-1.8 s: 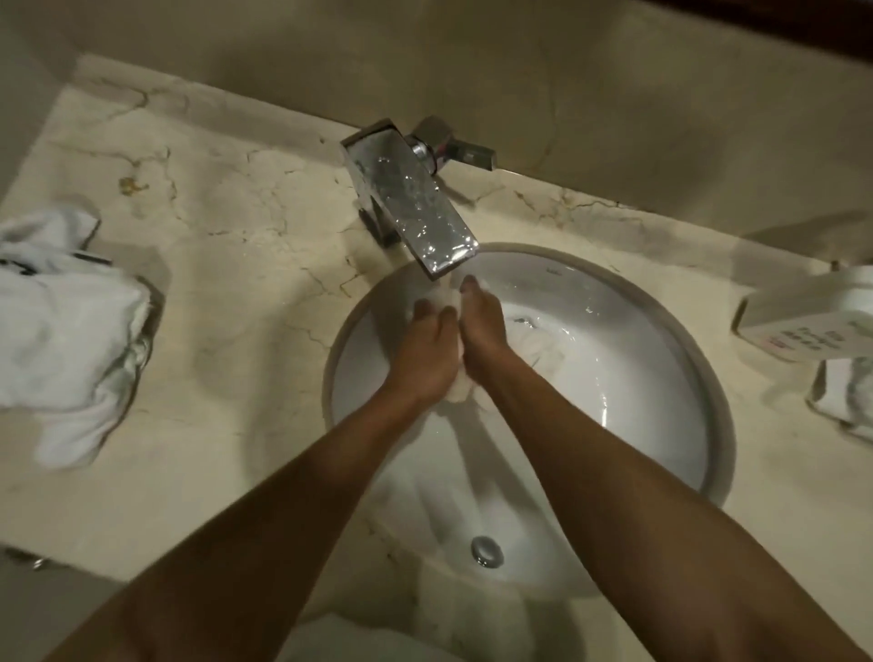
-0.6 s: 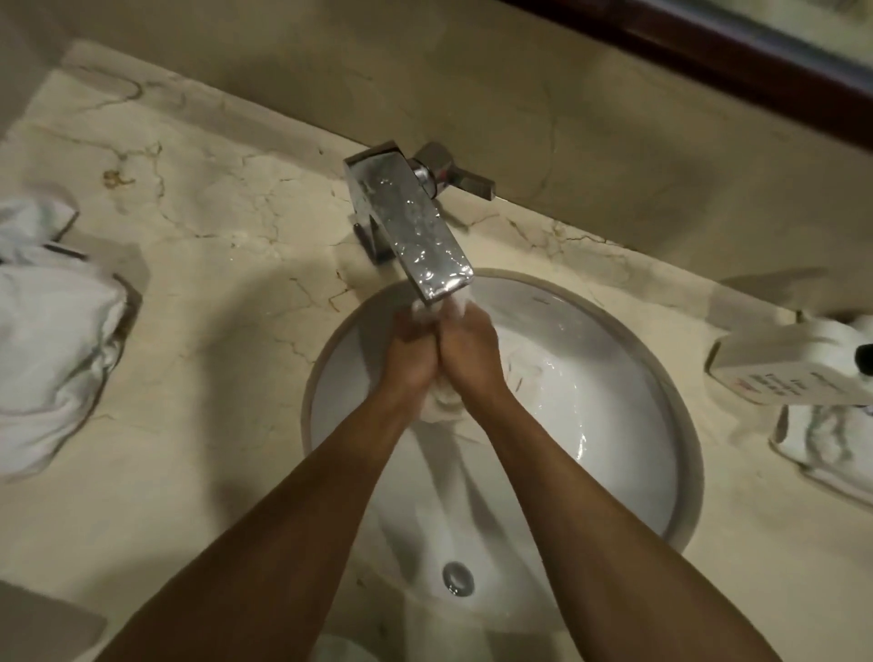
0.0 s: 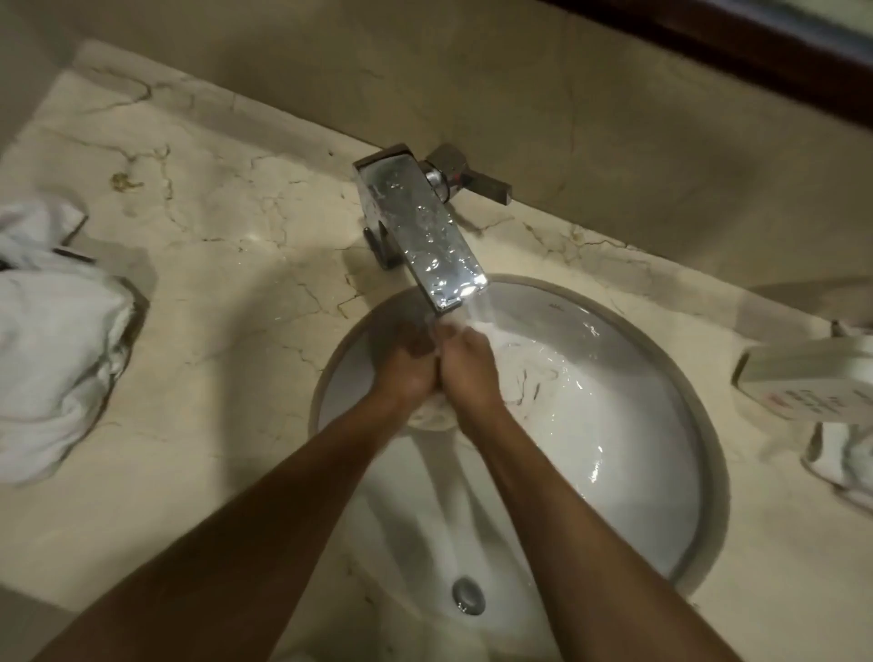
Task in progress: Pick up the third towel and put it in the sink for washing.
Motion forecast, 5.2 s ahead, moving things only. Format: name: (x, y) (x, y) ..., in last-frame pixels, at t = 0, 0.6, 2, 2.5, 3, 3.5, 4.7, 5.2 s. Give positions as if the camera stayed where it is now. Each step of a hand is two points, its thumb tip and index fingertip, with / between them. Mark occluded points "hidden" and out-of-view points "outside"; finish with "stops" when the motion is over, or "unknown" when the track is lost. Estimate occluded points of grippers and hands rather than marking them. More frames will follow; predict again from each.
wet white towel with dark flower logo: (450, 388) (465, 386) (457, 376) (442, 398) (442, 384) (454, 406) (441, 398) (438, 398)
left hand: (435, 355)/(448, 345) (443, 375)/(453, 345) (452, 332)/(465, 326) (431, 331)/(440, 321) (423, 328)/(449, 325) (449, 372)/(467, 370) unknown
right hand: (442, 314)/(424, 335) (486, 330)/(465, 341) (460, 322)/(458, 319) (440, 308)/(425, 318) (445, 315)/(436, 328) (457, 368)/(449, 359) (446, 322)/(428, 345) (444, 330)/(418, 342)

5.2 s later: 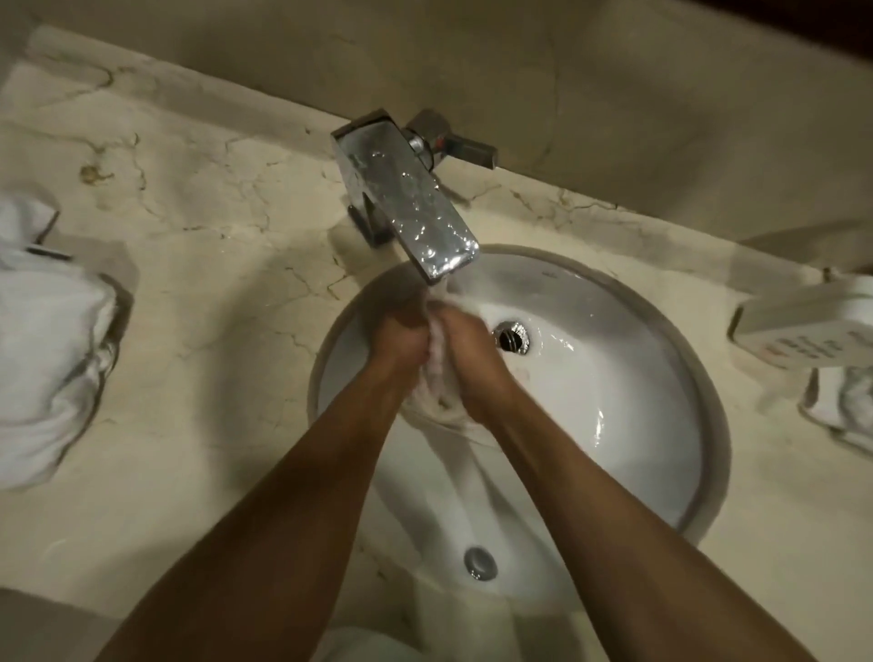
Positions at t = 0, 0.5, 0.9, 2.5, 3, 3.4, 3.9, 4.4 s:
wet white towel with dark flower logo: (436, 371) (454, 384) (435, 375) (464, 374) (436, 375) (451, 386) (455, 361) (445, 376)
right hand: (438, 303)/(412, 317) (449, 279)/(428, 298) (493, 337)/(482, 336) (460, 262)/(442, 279) (447, 279)/(417, 291) (457, 285)/(431, 310) (496, 309)/(471, 313) (475, 320)/(454, 336)

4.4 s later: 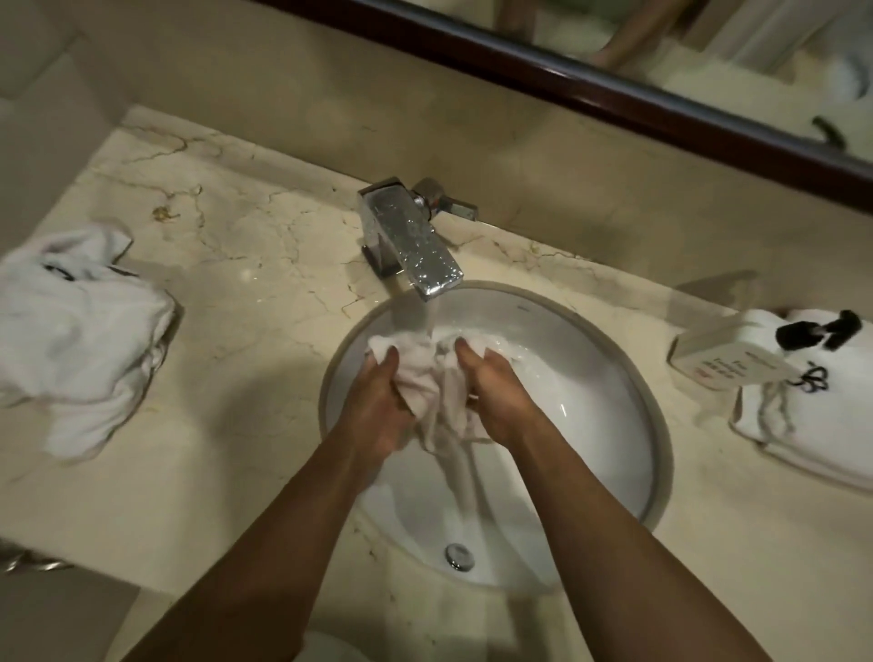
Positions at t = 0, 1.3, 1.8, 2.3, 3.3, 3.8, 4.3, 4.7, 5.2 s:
wet white towel with dark flower logo: (434, 386) (439, 390) (440, 386) (442, 381) (427, 382) (429, 373) (432, 380) (449, 369) (434, 412)
right hand: (459, 340)/(442, 355) (445, 306)/(428, 330) unknown

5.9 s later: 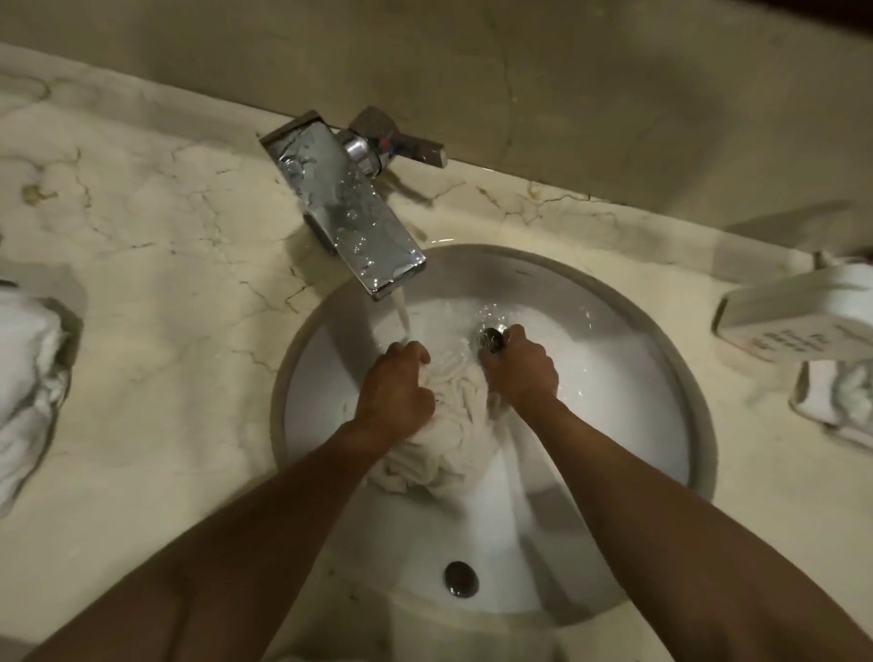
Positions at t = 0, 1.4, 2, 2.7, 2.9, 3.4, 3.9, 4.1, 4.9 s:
wet white towel with dark flower logo: (445, 416) (408, 643) outside (587, 643) (559, 619) (521, 612) (503, 508) (513, 495) (554, 567)
left hand: (418, 390)/(425, 360) (478, 526)/(559, 513) unknown
right hand: (484, 349)/(508, 343) (498, 464)/(521, 461) outside/(494, 489) (666, 524)/(714, 501) (812, 610)/(756, 634) (626, 494)/(597, 493) (560, 453)/(550, 380) (570, 469)/(512, 444) unknown

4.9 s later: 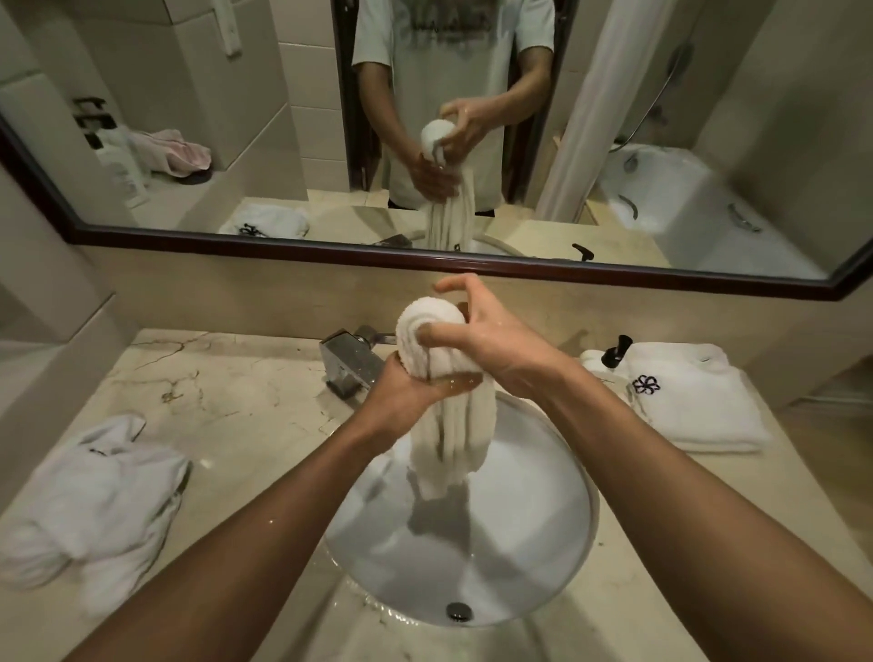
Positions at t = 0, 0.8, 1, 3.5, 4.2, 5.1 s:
wet white towel with dark flower logo: (445, 399) (406, 398) (414, 441) (422, 501) (440, 496) (426, 485)
left hand: (475, 377)/(465, 341) (379, 351)/(405, 353) (355, 447)/(388, 464) (422, 443)/(430, 447) (426, 447)/(432, 461) (447, 442)/(437, 448)
right hand: (419, 335)/(433, 286) (418, 446)/(426, 424) (430, 448)/(425, 414) (394, 504)/(389, 519) (422, 533)/(431, 527) (406, 508)/(415, 520)

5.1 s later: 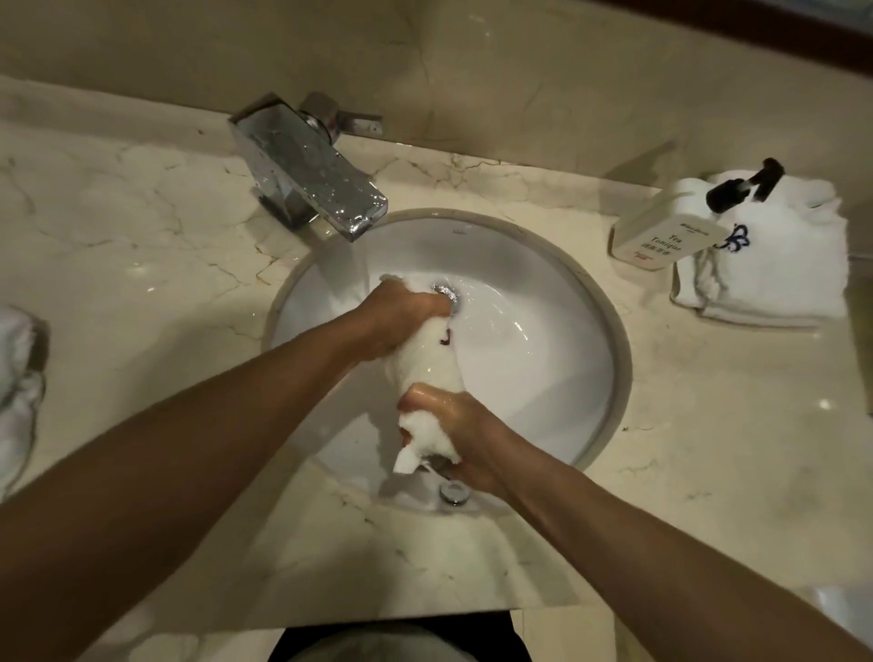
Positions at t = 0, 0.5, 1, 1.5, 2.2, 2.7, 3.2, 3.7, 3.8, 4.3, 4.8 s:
wet white towel with dark flower logo: (426, 369) (420, 379) (403, 364) (429, 373) (392, 332) (484, 264) (416, 333) (388, 340) (372, 347) (391, 344) (419, 338)
left hand: (454, 306)/(437, 312) (442, 326)/(416, 322) (367, 339)/(415, 350) (419, 372)/(396, 276) (358, 216)/(362, 253) (407, 152)/(298, 236) (334, 288)/(342, 325) unknown
right hand: (399, 406)/(413, 424) (390, 410)/(400, 424) (427, 337)/(452, 365) (425, 348)/(453, 380) (477, 281)/(483, 291) outside (501, 220)/(479, 230) (366, 238)/(354, 234) (325, 218)/(328, 230) (370, 246)/(363, 263) (452, 305)/(465, 324)

